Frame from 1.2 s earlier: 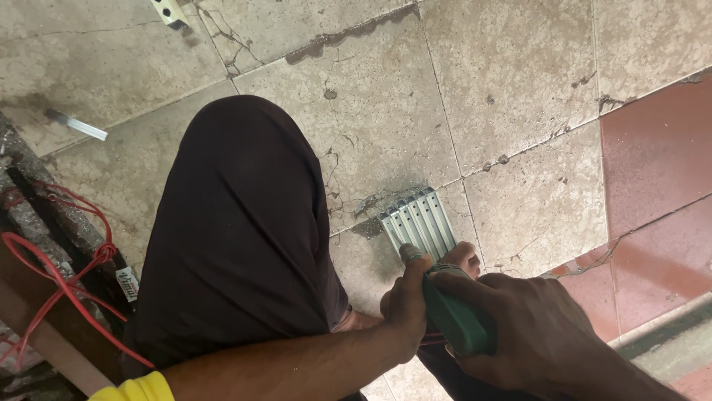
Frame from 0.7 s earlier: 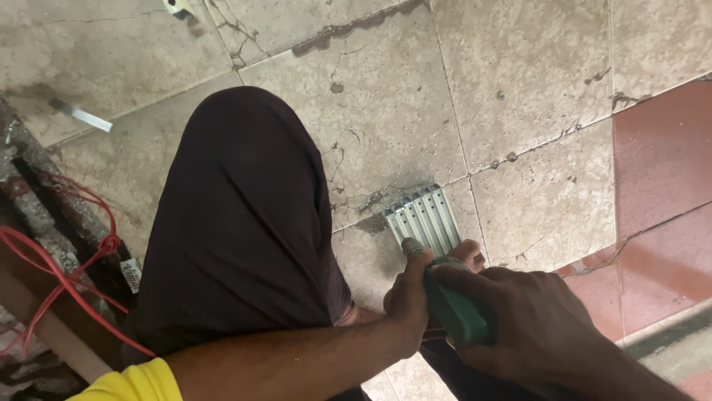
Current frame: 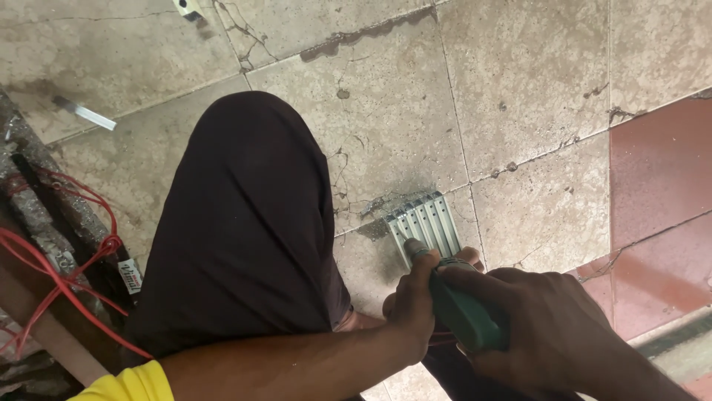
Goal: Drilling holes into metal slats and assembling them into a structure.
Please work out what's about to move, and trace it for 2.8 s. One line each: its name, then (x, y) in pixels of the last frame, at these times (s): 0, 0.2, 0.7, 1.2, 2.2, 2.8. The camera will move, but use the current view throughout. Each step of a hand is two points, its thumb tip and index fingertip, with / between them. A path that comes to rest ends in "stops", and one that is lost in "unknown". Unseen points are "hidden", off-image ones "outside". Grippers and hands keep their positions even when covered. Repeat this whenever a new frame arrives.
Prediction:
left hand: (431, 253)/(470, 261) (430, 254)/(468, 263) (424, 254)/(459, 266) (421, 256)/(449, 266) (421, 255)/(450, 267) (419, 245)/(446, 261)
right hand: (482, 361)/(442, 268) (478, 359)/(442, 270) (472, 356)/(435, 267) (470, 356)/(435, 269) (470, 349)/(438, 267) (464, 340)/(436, 263)

